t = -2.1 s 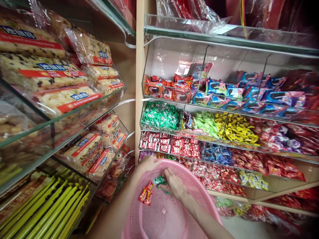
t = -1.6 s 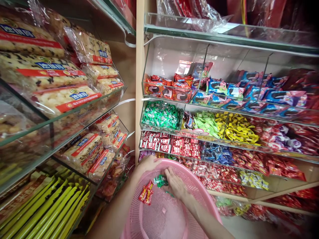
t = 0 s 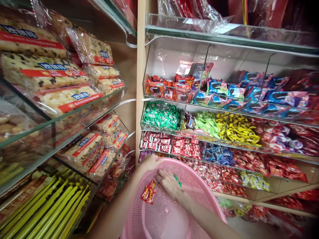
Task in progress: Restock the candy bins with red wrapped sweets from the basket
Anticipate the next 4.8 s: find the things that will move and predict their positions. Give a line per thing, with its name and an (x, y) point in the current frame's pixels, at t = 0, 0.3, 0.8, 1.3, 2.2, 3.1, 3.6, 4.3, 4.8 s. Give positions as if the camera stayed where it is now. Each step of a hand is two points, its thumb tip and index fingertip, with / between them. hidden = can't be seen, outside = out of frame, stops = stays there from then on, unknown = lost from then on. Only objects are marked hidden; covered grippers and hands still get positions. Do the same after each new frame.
bunch of green wrapped candies: (176, 180) (177, 180) (176, 179) (176, 180) (178, 184) (169, 182) (166, 184) stops
right hand: (159, 183)/(157, 182) (159, 181)/(159, 183) (158, 179)/(155, 183) (159, 179)/(155, 182) (159, 178)/(157, 179) (171, 169)/(169, 171) (166, 182)/(166, 175) (166, 184)/(165, 176) (173, 191)/(172, 184)

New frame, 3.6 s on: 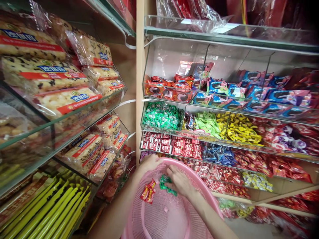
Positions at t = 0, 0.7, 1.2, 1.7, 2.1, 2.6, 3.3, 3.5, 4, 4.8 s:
pink plastic basket: (170, 204) (171, 207) (172, 206) (170, 198) (169, 187) (166, 179) stops
bunch of green wrapped candies: (166, 185) (165, 183) (166, 183) (167, 182) (166, 179) (164, 176) (163, 175) (163, 175) (163, 176) (165, 177)
left hand: (164, 159)/(158, 165) (165, 160)/(158, 166) (163, 159)/(157, 165) (161, 159)/(154, 164) (157, 158)/(151, 163) (153, 156)/(148, 161) stops
right hand: (166, 183)/(167, 175) (166, 185)/(165, 177) (174, 192)/(172, 184) (167, 180)/(170, 176) (168, 120)/(163, 118) (166, 119)/(164, 119) (162, 116)/(159, 118) (163, 117)/(160, 118) (164, 117)/(162, 116) (159, 123)/(161, 121)

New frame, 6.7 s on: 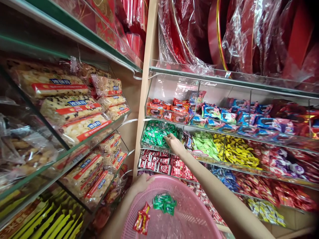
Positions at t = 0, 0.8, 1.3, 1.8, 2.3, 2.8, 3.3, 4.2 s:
pink plastic basket: (168, 213) (169, 221) (170, 228) (170, 232) (171, 231) (172, 224) (169, 213) (168, 210)
bunch of green wrapped candies: (164, 204) (160, 202) (165, 205) (164, 211) (162, 212) (167, 212) (166, 209) (164, 206)
left hand: (154, 178)/(148, 184) (155, 178)/(150, 184) (157, 181)/(152, 186) (159, 181)/(153, 186) (159, 182)/(154, 187) (158, 182)/(152, 188) (156, 181)/(151, 188) (153, 179)/(149, 185)
right hand: (166, 141)/(164, 138) (160, 197)/(153, 185) (161, 216)/(152, 210) (161, 231)/(154, 209) (161, 225)/(155, 206) (163, 143)/(166, 142) (158, 141)/(162, 139) (165, 138)/(164, 132)

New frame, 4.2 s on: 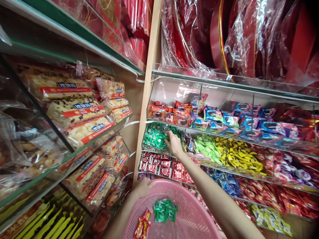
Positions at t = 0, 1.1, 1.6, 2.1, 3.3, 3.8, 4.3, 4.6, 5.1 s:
pink plastic basket: (169, 215) (168, 214) (170, 220) (170, 230) (171, 236) stops
right hand: (167, 140)/(165, 134) (167, 142)/(163, 139) (167, 139)/(164, 136) (162, 202)/(159, 201) (162, 216)/(158, 212) (163, 231)/(159, 206) (162, 229)/(161, 203) (161, 223)/(163, 207) (164, 216)/(164, 210)

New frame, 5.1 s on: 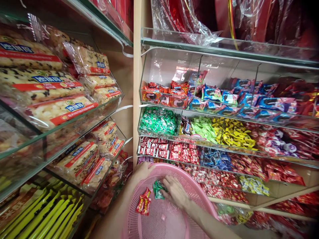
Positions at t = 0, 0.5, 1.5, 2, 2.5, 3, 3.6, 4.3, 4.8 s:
right hand: (162, 190)/(162, 186) (162, 190)/(162, 189) (168, 186)/(169, 189) (174, 190)/(172, 190) (169, 180)/(168, 178) (170, 181)/(170, 183) (159, 197)/(161, 188) (159, 194)/(161, 187) (159, 197)/(158, 194)

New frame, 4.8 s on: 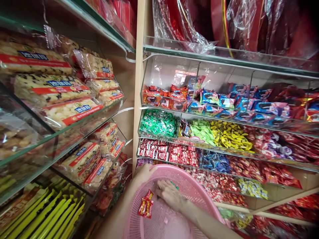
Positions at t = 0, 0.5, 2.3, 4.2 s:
pink plastic basket: (171, 208) (170, 206) (167, 190) (169, 199)
green wrapped candy: hidden hidden (164, 128) (162, 165)
right hand: (158, 199)/(157, 196) (157, 199)/(157, 195) (166, 132)/(165, 133) (163, 167)/(161, 164)

